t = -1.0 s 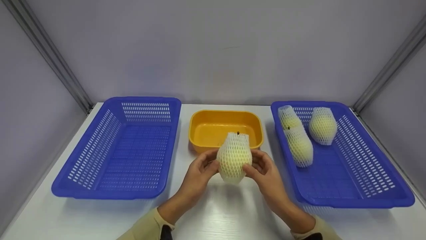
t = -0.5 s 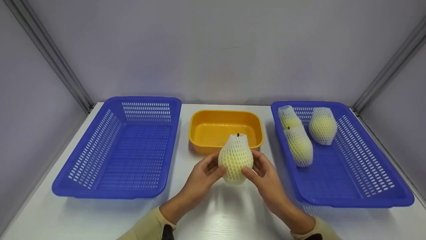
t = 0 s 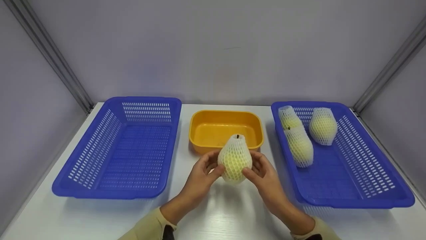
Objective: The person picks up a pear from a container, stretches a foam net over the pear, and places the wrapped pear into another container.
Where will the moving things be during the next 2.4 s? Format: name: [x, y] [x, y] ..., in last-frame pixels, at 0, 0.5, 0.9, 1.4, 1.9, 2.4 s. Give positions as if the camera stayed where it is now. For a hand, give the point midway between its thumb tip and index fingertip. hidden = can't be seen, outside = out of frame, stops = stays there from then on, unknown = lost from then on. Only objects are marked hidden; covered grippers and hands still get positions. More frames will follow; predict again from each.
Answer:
yellow pear in white foam net: [235, 159] [237, 167] [238, 179] [239, 176] [261, 169] [302, 134]
left hand: [225, 155] [231, 165] [232, 176] [233, 172] [241, 160] [291, 186]
right hand: [243, 158] [242, 165] [242, 178] [241, 172] [264, 160] [303, 130]

